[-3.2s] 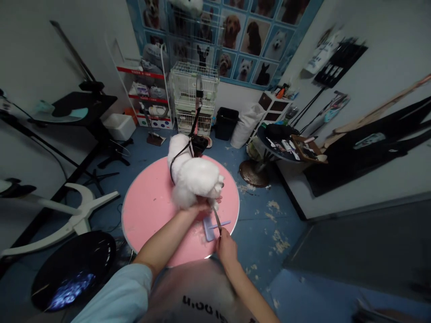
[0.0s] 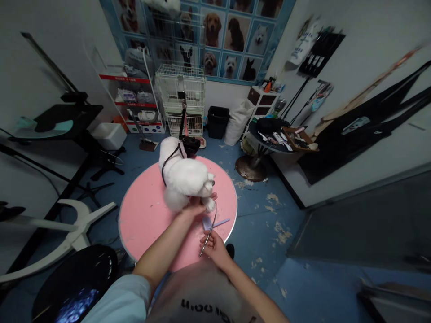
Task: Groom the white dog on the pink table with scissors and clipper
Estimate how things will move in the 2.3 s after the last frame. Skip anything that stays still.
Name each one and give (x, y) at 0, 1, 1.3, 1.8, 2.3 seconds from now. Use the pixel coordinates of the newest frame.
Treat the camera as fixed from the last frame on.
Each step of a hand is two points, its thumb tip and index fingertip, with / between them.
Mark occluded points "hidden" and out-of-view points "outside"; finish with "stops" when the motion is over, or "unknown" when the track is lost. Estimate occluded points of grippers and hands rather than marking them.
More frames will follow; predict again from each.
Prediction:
curved metal grooming scissors: (209, 233) (210, 233) (224, 239) (220, 248) (223, 244)
right hand: (199, 247)/(204, 235) (201, 248)/(206, 236) (216, 244)/(222, 253) (226, 260)/(229, 265) (240, 262)/(228, 257)

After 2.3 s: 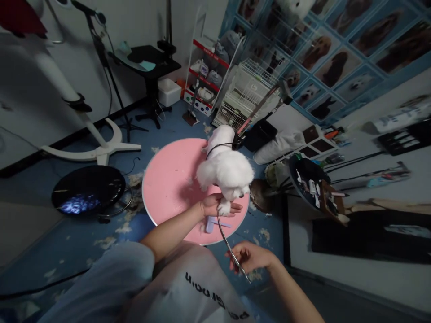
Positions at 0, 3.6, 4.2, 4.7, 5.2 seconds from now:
curved metal grooming scissors: (229, 248) outside outside outside (283, 311)
purple slicker brush: (211, 223) (289, 317) (291, 317) (282, 308) (273, 303)
fluffy white dog: (225, 164) (328, 314) stops
left hand: (227, 195)/(234, 202) (285, 309)/(279, 299) (275, 298)/(270, 283) (271, 288)/(265, 275) unknown
right hand: (241, 275)/(225, 260) outside outside (283, 319)/(276, 320) (275, 315)/(264, 307)

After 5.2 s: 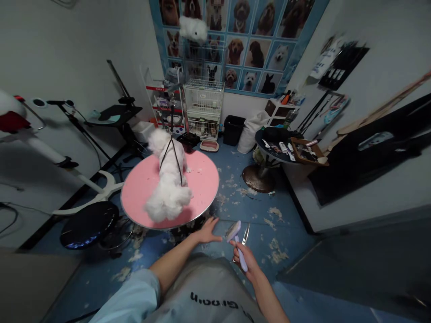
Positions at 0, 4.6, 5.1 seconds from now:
curved metal grooming scissors: (244, 238) (246, 217) (219, 171)
purple slicker brush: (235, 235) (233, 225) (212, 185)
right hand: (235, 240)/(231, 243) (237, 223)/(238, 229) (215, 178)/(215, 184)

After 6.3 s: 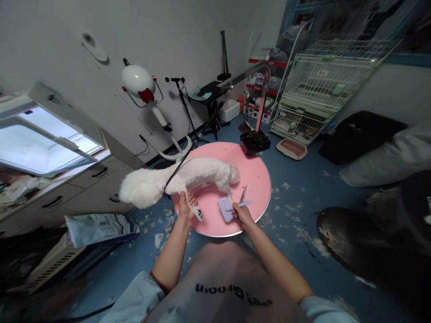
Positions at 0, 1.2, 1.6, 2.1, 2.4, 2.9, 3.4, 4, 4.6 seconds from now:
curved metal grooming scissors: (242, 196) (206, 217) (205, 215) (203, 212) (204, 208) (201, 202) (204, 220) stops
fluffy white dog: (187, 176) (183, 169) stops
right hand: (229, 201)/(234, 208) (213, 230)/(209, 228) (214, 222)/(208, 222) (212, 220)/(208, 220) (212, 215)/(209, 216) (194, 207)/(199, 215) (195, 236)/(199, 228) (208, 236)/(203, 232) (209, 237)/(203, 233)

